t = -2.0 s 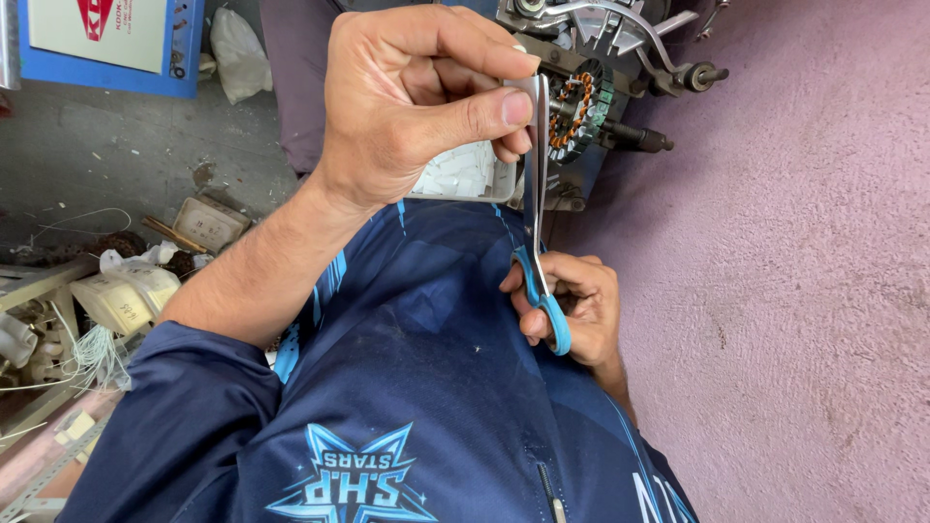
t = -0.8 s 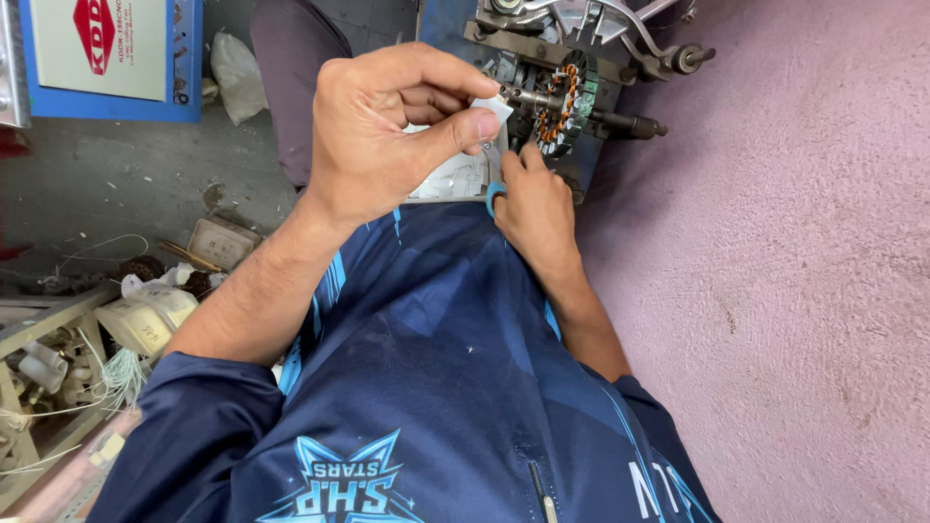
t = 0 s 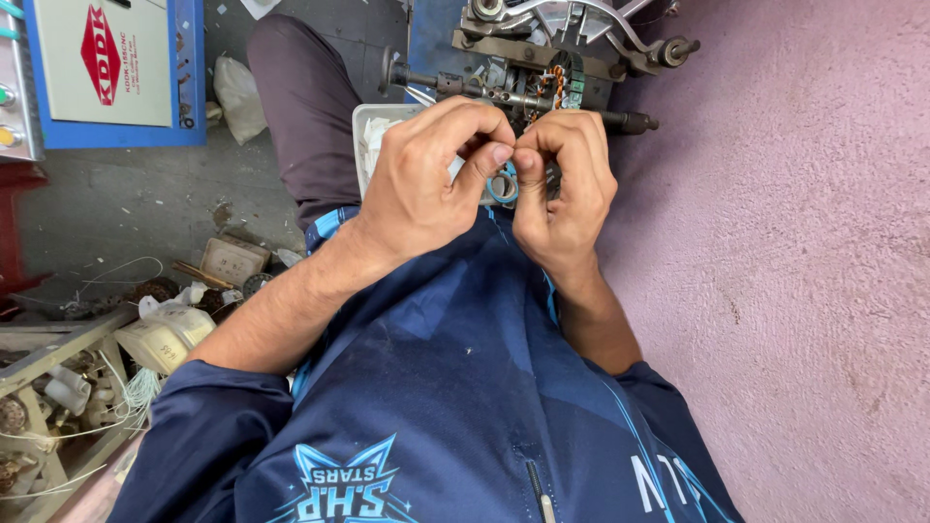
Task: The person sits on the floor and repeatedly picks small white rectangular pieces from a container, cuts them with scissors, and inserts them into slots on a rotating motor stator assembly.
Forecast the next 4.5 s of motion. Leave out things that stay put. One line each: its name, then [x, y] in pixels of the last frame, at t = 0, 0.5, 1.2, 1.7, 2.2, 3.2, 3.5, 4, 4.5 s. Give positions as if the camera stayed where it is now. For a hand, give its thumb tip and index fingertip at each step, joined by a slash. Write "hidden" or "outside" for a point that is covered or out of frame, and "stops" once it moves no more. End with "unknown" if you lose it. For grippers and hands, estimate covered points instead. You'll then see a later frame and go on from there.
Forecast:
small white insulation piece: [514, 150] [544, 171] [561, 178] [580, 95] hidden hidden hidden hidden hidden
left hand: [507, 148]/[499, 139] [530, 172]/[536, 152] [547, 180]/[553, 171] [564, 109]/[573, 77] [549, 102]/[552, 62] [542, 77]/[539, 68] [544, 80]/[538, 72] [417, 162]/[424, 142] [440, 172]/[431, 163]
right hand: [513, 137]/[527, 140] [550, 175]/[561, 166] [562, 180]/[568, 174] [585, 100]/[595, 83] [569, 77]/[571, 67] [565, 84]/[567, 77] [563, 86]/[566, 81] [575, 90]/[580, 84] [474, 173]/[476, 148]

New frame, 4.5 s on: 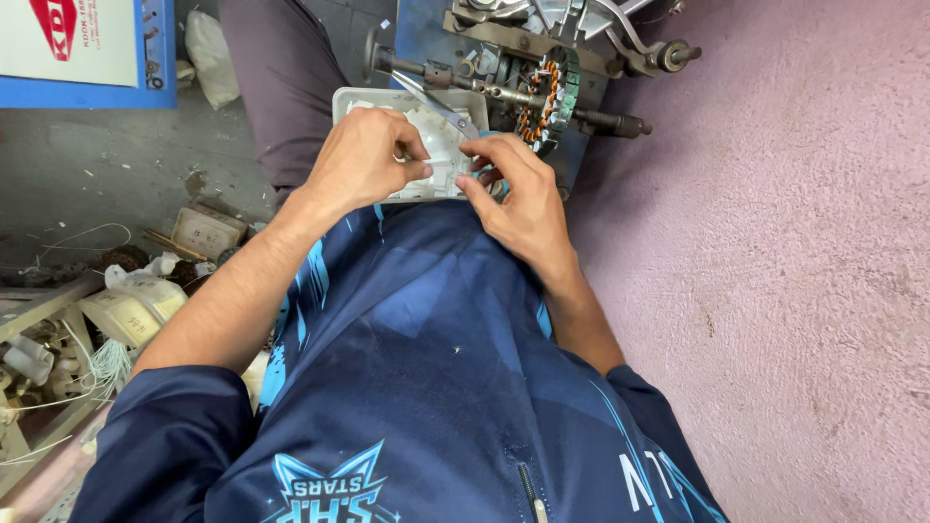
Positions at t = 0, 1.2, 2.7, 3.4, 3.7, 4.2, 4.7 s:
blue-handled scissors: [462, 125] hidden [466, 178] [459, 171] [460, 170] [489, 178] [480, 185]
small white insulation piece: [436, 163] [463, 151] [363, 46] [358, 44] [358, 45] [425, 98] [460, 144]
left hand: [426, 173]/[417, 162] [452, 164]/[461, 137] [373, 47]/[359, 21] [372, 42]/[358, 23] [372, 45]/[358, 26] [413, 96]/[401, 75] [450, 150]/[446, 130]
right hand: [462, 180]/[465, 154] [481, 158]/[477, 162] [456, 272]/[458, 230] [446, 256]/[455, 225] [450, 255]/[460, 227] [496, 213]/[512, 189] [479, 189]/[486, 164]

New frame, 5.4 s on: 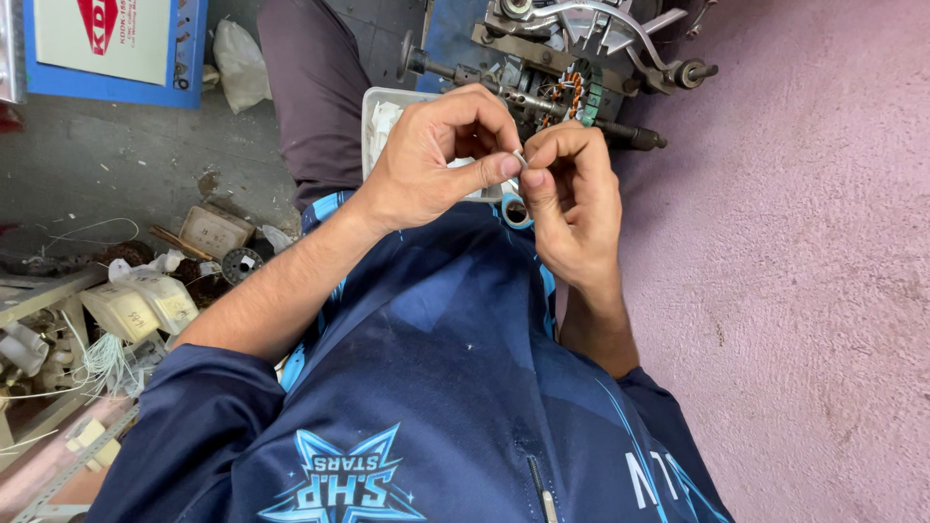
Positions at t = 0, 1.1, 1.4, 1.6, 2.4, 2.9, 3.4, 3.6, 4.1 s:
blue-handled scissors: [509, 186] [508, 167] [514, 164] [516, 158] [508, 214] stops
small white insulation piece: [520, 160] [482, 114] [475, 115] [477, 116] [468, 107] [462, 99] [460, 102] [458, 103] [461, 109]
left hand: [518, 166]/[511, 152] [478, 119]/[477, 88] [472, 119]/[469, 93] [475, 121]/[465, 103] [463, 110]/[453, 84] [456, 103]/[448, 85] [458, 103]/[452, 80] [454, 106]/[449, 77] [453, 110]/[446, 86]
right hand: [526, 162]/[539, 164] [527, 206]/[530, 190] [510, 212]/[523, 186] [498, 215]/[512, 190] [506, 318]/[478, 268] [494, 311]/[480, 267] [495, 312]/[482, 275] [496, 312]/[485, 276] [498, 310]/[490, 276]

